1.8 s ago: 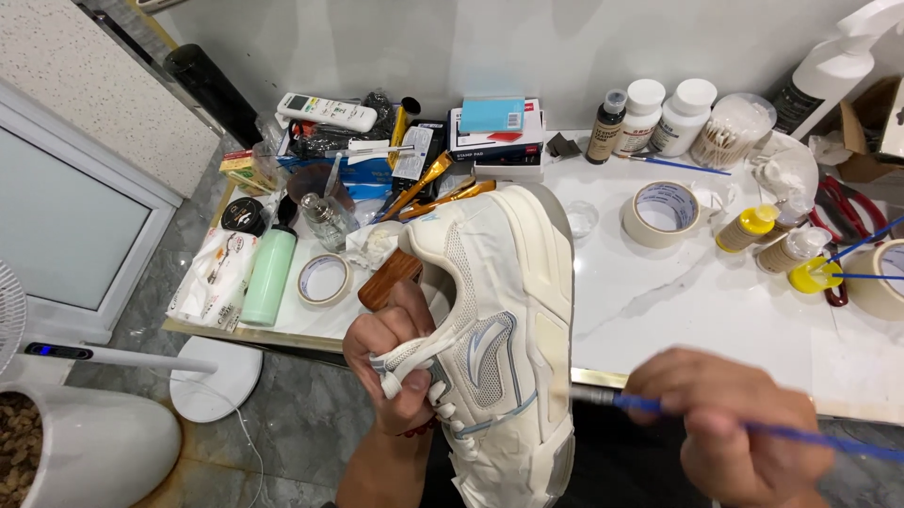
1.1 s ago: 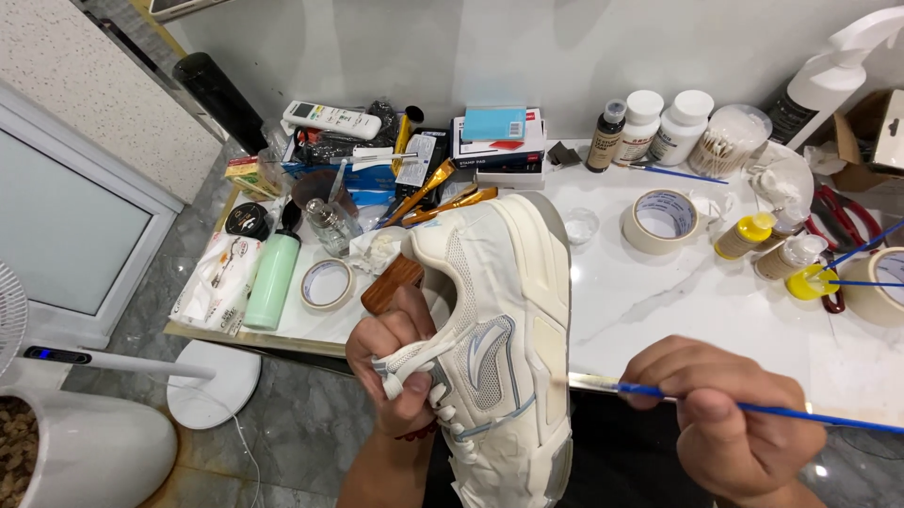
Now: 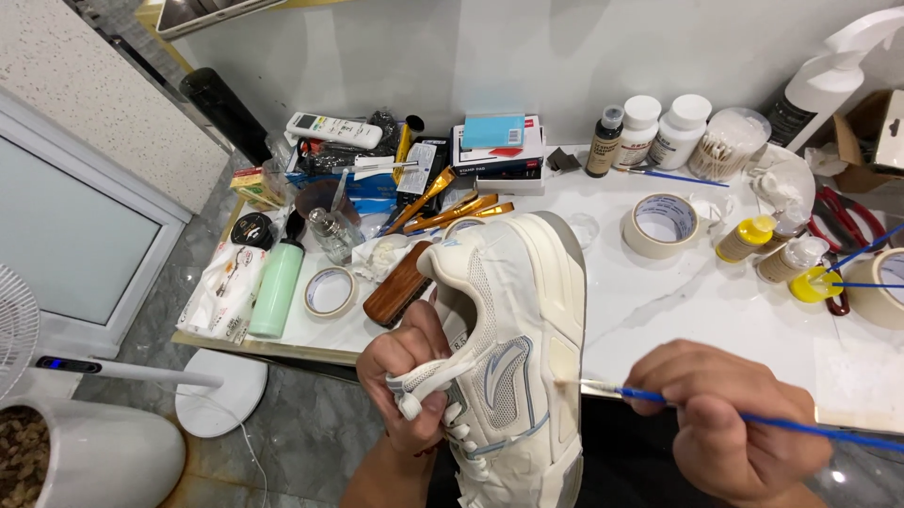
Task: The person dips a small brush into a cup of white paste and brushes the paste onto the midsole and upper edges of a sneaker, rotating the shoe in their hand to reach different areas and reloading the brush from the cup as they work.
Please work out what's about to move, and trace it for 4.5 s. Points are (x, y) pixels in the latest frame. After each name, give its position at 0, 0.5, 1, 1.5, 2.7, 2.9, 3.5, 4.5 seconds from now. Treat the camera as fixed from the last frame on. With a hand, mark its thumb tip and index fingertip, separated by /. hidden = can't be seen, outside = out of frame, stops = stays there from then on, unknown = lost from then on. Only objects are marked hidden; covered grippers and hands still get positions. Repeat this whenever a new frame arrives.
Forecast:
small blue paintbrush: (734, 416) (696, 445) (699, 434) (692, 457) (707, 453) (703, 443) (677, 448) (674, 462)
right hand: (718, 398)/(681, 386) (693, 427)/(677, 406) (698, 436)/(681, 397) (688, 451)/(673, 428) (684, 430)/(669, 425) (670, 414)/(662, 403) (641, 421)/(648, 421) (660, 474)/(658, 430)

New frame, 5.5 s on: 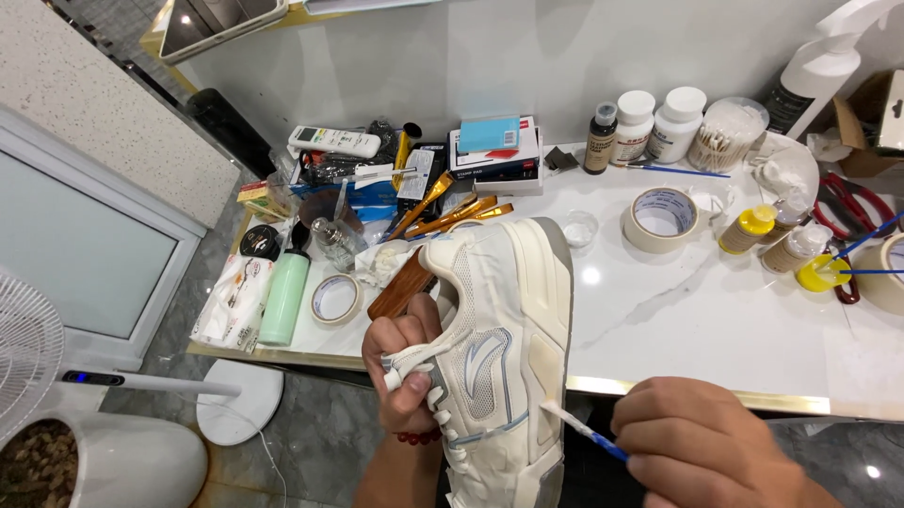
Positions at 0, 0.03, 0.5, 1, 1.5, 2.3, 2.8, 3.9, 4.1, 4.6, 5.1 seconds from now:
white sneaker: (494, 375) (495, 374) (487, 364) (487, 361) (492, 366) (493, 358) (478, 326) (496, 257) (499, 258) (495, 257) (494, 271)
small blue paintbrush: (653, 473) (656, 470) (647, 458) (642, 469) (637, 458) (648, 463) (740, 422) (749, 409) (692, 439) (624, 466) (749, 393)
left hand: (420, 370)/(403, 367) (419, 370)/(403, 366) (415, 365)/(399, 360) (416, 359)/(399, 357) (421, 366)/(401, 364) (426, 359)/(405, 355) (408, 299)/(389, 312) (445, 179)/(422, 193) (445, 182)/(423, 195) (439, 185)/(420, 195) (433, 201)/(410, 212)
right hand: (625, 480)/(634, 448) (629, 479)/(635, 444) (627, 483)/(631, 442) (623, 480)/(634, 449) (624, 481)/(625, 437) (643, 486)/(629, 454) (731, 450)/(694, 412) (764, 426)/(723, 388) (726, 469)/(714, 418) (635, 483)/(644, 461) (753, 400)/(709, 377)

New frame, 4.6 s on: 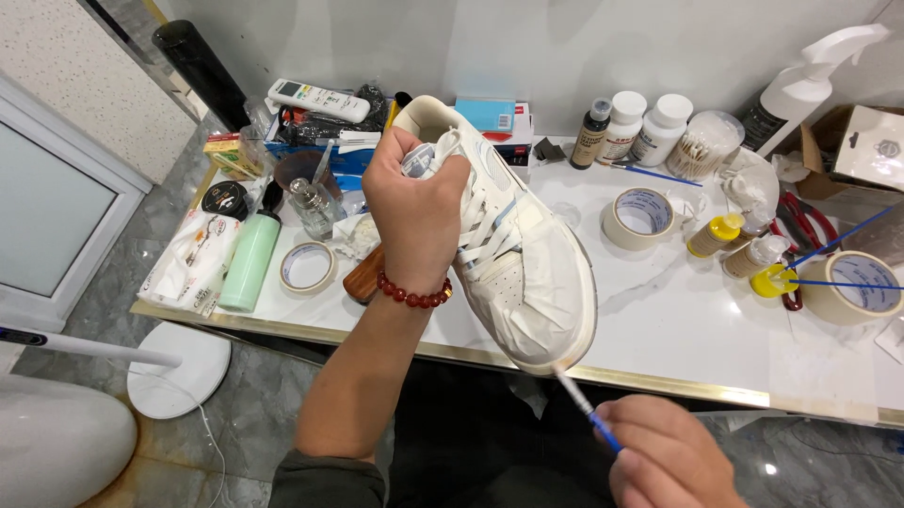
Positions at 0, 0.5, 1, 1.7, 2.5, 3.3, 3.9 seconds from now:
white sneaker: (506, 240) (506, 253) (517, 274) (521, 279) (520, 277) (513, 275) (500, 251)
small blue paintbrush: (624, 456) (753, 389) (766, 366) (765, 416) (711, 426) (706, 420) (698, 444)
left hand: (455, 158)/(435, 165) (450, 174)/(426, 182) (462, 199)/(433, 208) (474, 216)/(442, 222) (480, 221)/(442, 222) (486, 231)/(443, 236) (467, 190)/(425, 199)
right hand: (637, 472)/(644, 451) (759, 396)/(711, 372) (761, 352)/(707, 355) (808, 433)/(761, 387) (725, 413)/(726, 405) (708, 400)/(703, 390) (697, 423)/(692, 418)

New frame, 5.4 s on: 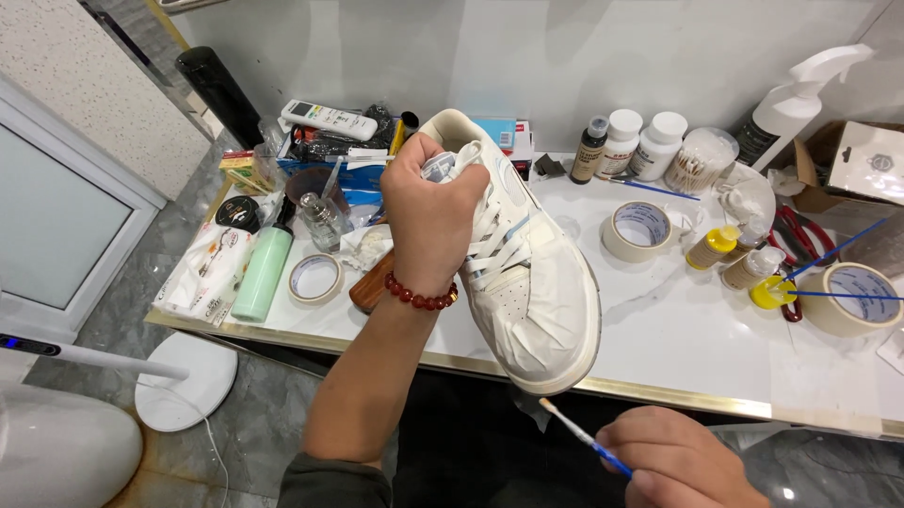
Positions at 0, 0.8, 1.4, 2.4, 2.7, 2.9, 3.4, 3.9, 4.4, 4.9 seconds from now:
white sneaker: (514, 254) (515, 245) (513, 247) (517, 277) (519, 283) (514, 277) (498, 279) (510, 314) (509, 312) (478, 323)
small blue paintbrush: (629, 473) (611, 450) (662, 451) (759, 408) (762, 431) (685, 466) (728, 346) (706, 340) (711, 337) (642, 210)
left hand: (478, 167)/(460, 173) (468, 162)/(444, 177) (463, 166)/(439, 182) (465, 203)/(439, 215) (468, 209)/(443, 219) (465, 208)/(440, 218) (482, 221)/(454, 229) (482, 253)/(468, 226) (460, 311)/(441, 290) (450, 354)/(423, 320)
right hand: (651, 465)/(676, 460) (605, 459)/(617, 446) (649, 460)/(644, 432) (742, 406)/(690, 390) (759, 421)/(720, 390) (698, 468)/(681, 441) (754, 336)/(723, 334) (718, 331)/(696, 331) (724, 329)/(697, 329) (631, 205)/(636, 204)

